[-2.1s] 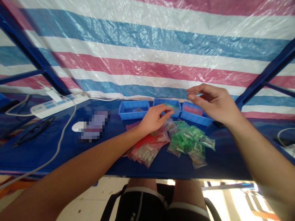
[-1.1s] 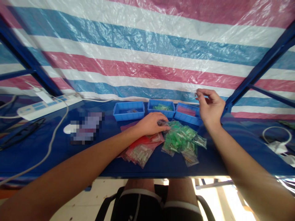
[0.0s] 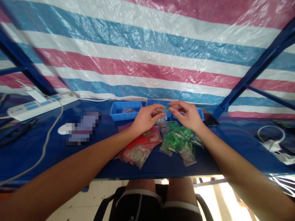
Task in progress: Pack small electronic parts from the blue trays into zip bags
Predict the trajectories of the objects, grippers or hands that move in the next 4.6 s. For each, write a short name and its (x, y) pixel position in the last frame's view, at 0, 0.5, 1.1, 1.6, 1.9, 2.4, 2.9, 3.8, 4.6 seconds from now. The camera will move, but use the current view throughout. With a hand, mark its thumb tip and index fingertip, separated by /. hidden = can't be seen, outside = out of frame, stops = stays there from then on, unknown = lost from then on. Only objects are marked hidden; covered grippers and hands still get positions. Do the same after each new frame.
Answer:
left hand: (166, 115)/(166, 110) (164, 114)/(166, 106) (166, 117)/(170, 113) (165, 114)/(165, 106) (165, 116)/(164, 106) (167, 120)/(171, 107) (164, 112)/(164, 111) (137, 105)/(135, 107) (148, 112)/(151, 111)
right hand: (169, 112)/(168, 106) (167, 112)/(168, 109) (167, 115)/(164, 107) (167, 113)/(167, 112) (166, 114)/(166, 113) (170, 110)/(170, 106) (167, 111)/(166, 115) (168, 110)/(169, 114) (172, 114)/(170, 113)

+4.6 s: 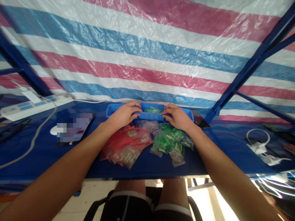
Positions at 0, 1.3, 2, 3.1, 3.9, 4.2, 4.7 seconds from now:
pink zip bag of metal parts: (128, 155) (123, 154) (130, 148) (150, 110) (151, 114) (152, 116) (153, 117)
left hand: (140, 114)/(144, 113) (145, 114)/(145, 114) (147, 116)/(148, 116) (147, 114)/(150, 104) (148, 111)/(143, 92) stops
right hand: (164, 116)/(162, 116) (134, 157)/(129, 157) (141, 143)/(133, 143) (155, 114)/(153, 110) (156, 110)/(157, 112) (156, 110)/(158, 113) (159, 107)/(161, 115)

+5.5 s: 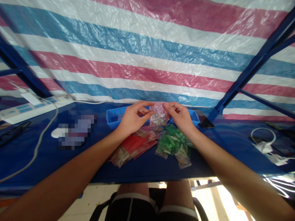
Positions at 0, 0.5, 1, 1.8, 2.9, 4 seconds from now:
pink zip bag of metal parts: (158, 116) (160, 111) (156, 110) (155, 115) (155, 126) (157, 112)
left hand: (155, 113)/(155, 106) (155, 116)/(158, 108) (157, 116)/(157, 111) (155, 111)/(155, 115) (156, 123)/(160, 124) (155, 110)/(159, 111)
right hand: (166, 106)/(165, 110) (166, 106)/(168, 110) (164, 110)/(156, 110) (162, 111)/(158, 108) (160, 120)/(159, 119) (165, 107)/(166, 110)

